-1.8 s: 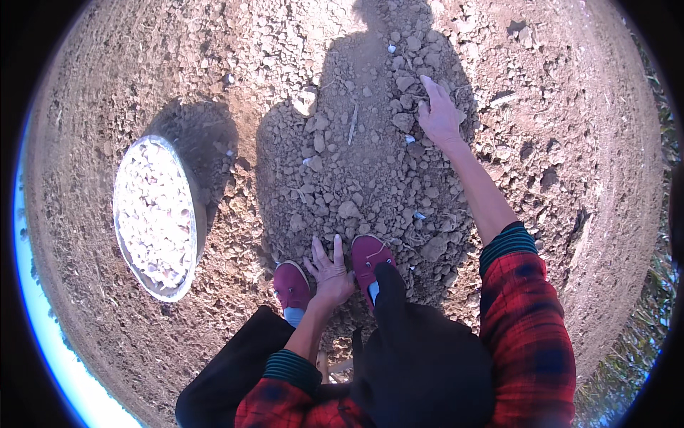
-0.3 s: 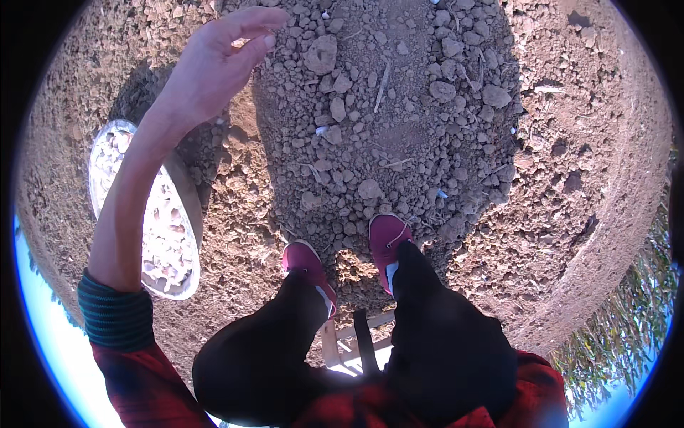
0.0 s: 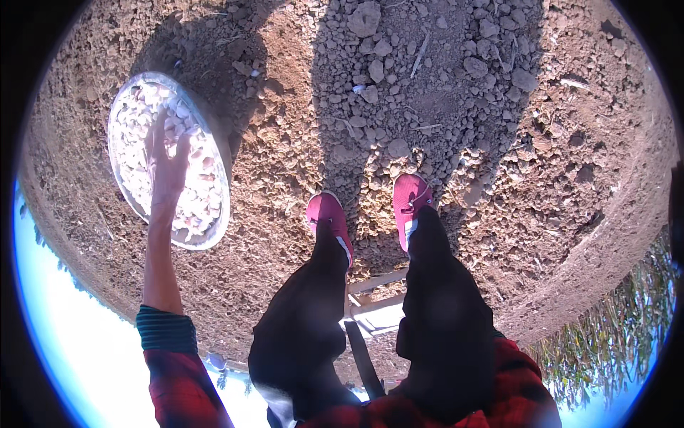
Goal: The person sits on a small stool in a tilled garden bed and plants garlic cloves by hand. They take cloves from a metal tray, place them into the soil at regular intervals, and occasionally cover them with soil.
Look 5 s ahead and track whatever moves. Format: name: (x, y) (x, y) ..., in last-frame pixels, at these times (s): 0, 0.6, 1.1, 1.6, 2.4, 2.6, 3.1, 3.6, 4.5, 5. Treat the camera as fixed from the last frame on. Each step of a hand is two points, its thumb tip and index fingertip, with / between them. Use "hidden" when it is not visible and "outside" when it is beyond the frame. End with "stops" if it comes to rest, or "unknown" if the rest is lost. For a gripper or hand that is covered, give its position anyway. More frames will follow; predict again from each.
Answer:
small wooden stool: (374, 305) (429, 370) (475, 373) (449, 244) outside stops
handful of garlic cloves: hidden hidden hidden hidden hidden (188, 169) (59, 189) hidden outside outside
left hand: (186, 134)/(162, 106) (184, 177)/(162, 143) (208, 158)/(187, 132) (192, 139)/(172, 150) (178, 153)/(179, 150) (163, 170)/(174, 161) (33, 191)/(41, 167) unknown
right hand: (433, 290)/(443, 279) (451, 358)/(474, 333) (485, 366)/(516, 336) (520, 314)/(547, 281) (545, 135)/(548, 114) (537, 62)/(533, 42) unknown

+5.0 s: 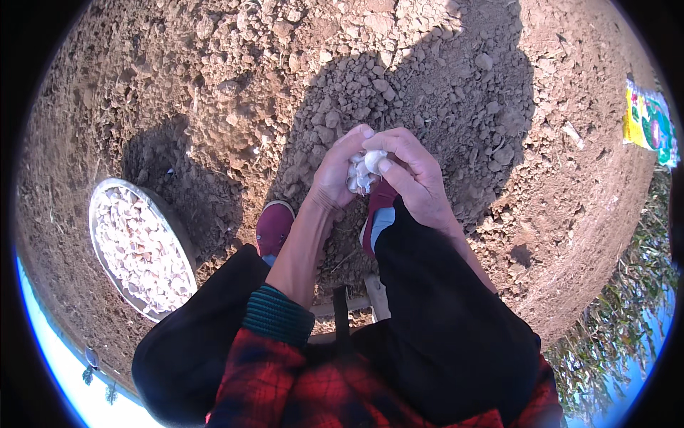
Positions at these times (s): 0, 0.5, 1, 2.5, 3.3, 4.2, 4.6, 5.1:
handful of garlic cloves: (360, 177) (364, 172) (362, 181) (356, 186) (354, 188) (295, 150) stops
garlic clove: (375, 160) (396, 141) (382, 150) (384, 152) (373, 157) (364, 157) stops
left hand: (361, 125)/(372, 138) (384, 141)/(388, 135) (380, 155)/(381, 148) (374, 151)/(383, 147) (367, 156)/(375, 151) (289, 111)/(300, 117) (295, 111)/(304, 112) (292, 112)/(303, 109)
right hand: (384, 164)/(370, 148) (403, 150)/(399, 127) (387, 162)/(385, 149) (398, 153)/(383, 140) (366, 170)/(371, 142) (369, 159)/(368, 150) (365, 154)/(361, 147) (348, 192)/(348, 188)

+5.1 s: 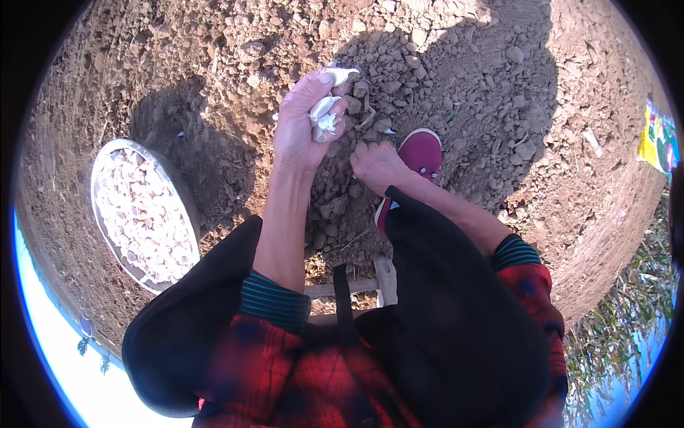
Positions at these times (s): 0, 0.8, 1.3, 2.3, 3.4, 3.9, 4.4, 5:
handful of garlic cloves: (326, 116) (361, 134) (366, 147) (372, 116) (331, 129) (150, 23) (188, 78) (230, 112)
garlic clove: (358, 153) (414, 79) (413, 87) stops
garlic clove: (340, 75) (377, 100) (394, 104) (446, 52) hidden hidden hidden hidden
garlic clove: (330, 67) (330, 67) (330, 67) (330, 67) (330, 67) (330, 67) (330, 67) (305, 58)
left hand: (322, 75)/(334, 75) (367, 100)/(372, 101) (375, 109)/(381, 117) (355, 73)/(387, 85) (313, 93)/(331, 99) outside (165, 55)/(180, 56) (211, 91)/(224, 91)
right hand: (366, 169)/(367, 165) (413, 91)/(415, 90) (405, 110)/(399, 101) (455, 54)/(447, 48) (303, 79)/(301, 73) (286, 110)/(275, 102) (333, 67)/(340, 70) (315, 68)/(312, 58)

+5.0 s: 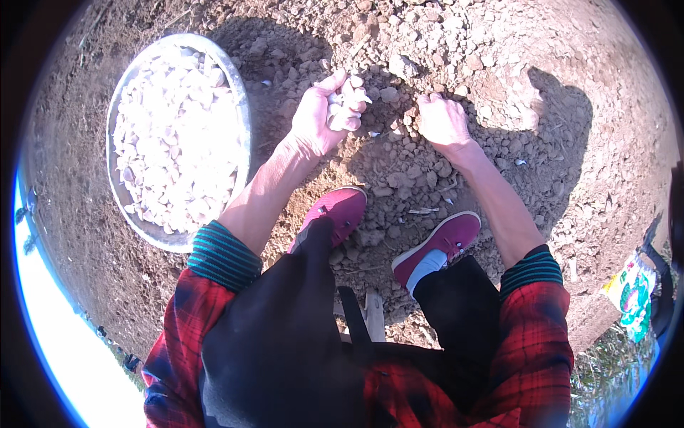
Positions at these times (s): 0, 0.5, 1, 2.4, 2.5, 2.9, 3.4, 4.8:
handful of garlic cloves: (346, 104) (356, 115) (359, 126) (342, 127) (346, 126) (336, 125) (323, 124) (326, 109)
garlic clove: hidden hidden hidden hidden hidden hidden (352, 52) (385, 25)
left hand: (339, 70)/(356, 81) (350, 80)/(366, 92) (356, 90)/(372, 104) (333, 84)/(365, 98) (334, 83)/(368, 96) (329, 87)/(355, 96) (314, 92)/(340, 97) (317, 77)/(344, 81)
right hand: (425, 112)/(425, 102) (454, 128)/(447, 119) (487, 90)/(482, 94) (509, 77)/(507, 76) (511, 76)/(511, 73) (368, 127)/(365, 122) (345, 57)/(350, 57) (390, 20)/(382, 17)

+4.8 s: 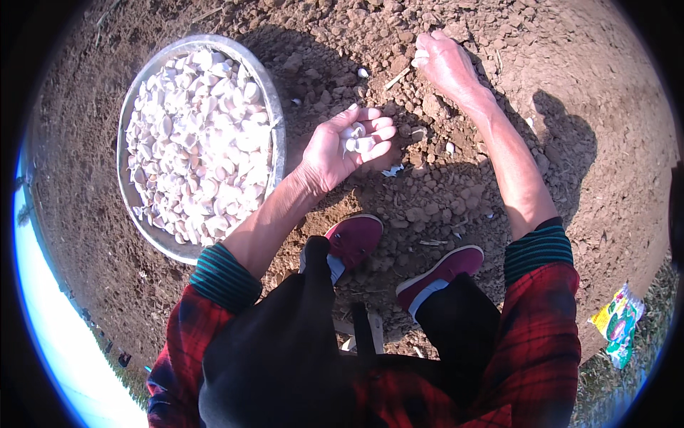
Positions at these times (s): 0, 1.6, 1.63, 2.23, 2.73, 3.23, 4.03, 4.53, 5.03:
handful of garlic cloves: (356, 138) (361, 130) (361, 129) (375, 111) (387, 122) (398, 133) (363, 116) (373, 106) (396, 119)
garlic clove: hidden (492, 42) (489, 43) (483, 44) (478, 45) stops
garlic clove: hidden hidden hidden hidden hidden (421, 113) (522, 43) stops
garlic clove: hidden hidden hidden hidden hidden hidden (390, 98) (400, 83) (499, 97)
left hand: (351, 105)/(376, 112) (356, 101)/(380, 107) (356, 100)/(381, 107) (355, 71)/(397, 84) (375, 77)/(417, 102) (409, 111)/(417, 115) (363, 102)/(368, 103) (372, 92)/(378, 93) (408, 101)/(408, 105)
right hand: (426, 54)/(419, 50) (490, 44)/(489, 43) (488, 46)/(486, 45) (471, 50)/(465, 47) (396, 128)/(400, 120) (423, 117)/(417, 106) (525, 49)/(521, 50) (518, 44)/(516, 39) (486, 103)/(478, 101)

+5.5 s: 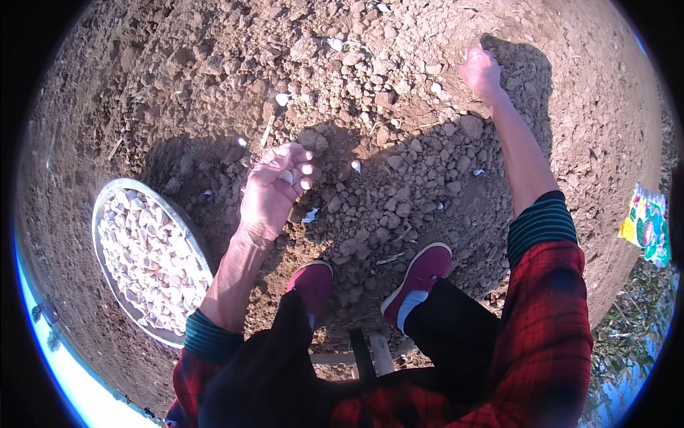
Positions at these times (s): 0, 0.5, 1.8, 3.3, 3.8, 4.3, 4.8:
handful of garlic cloves: (286, 177) (312, 179) (310, 161) hidden hidden hidden hidden
garlic clove: (470, 51) (463, 66) hidden hidden hidden hidden hidden
garlic clove: hidden hidden hidden (404, 33) outside outside outside
left hand: (280, 150)/(299, 148) (269, 135)/(330, 140) (268, 131)/(321, 134) (274, 137)/(321, 146) (242, 151)/(282, 153) (260, 151)/(290, 151) (265, 152)/(292, 151)
right hand: (467, 63)/(469, 57) (322, 170)/(318, 159) (446, 54)/(442, 50) (401, 14)/(395, 13) outside outside outside

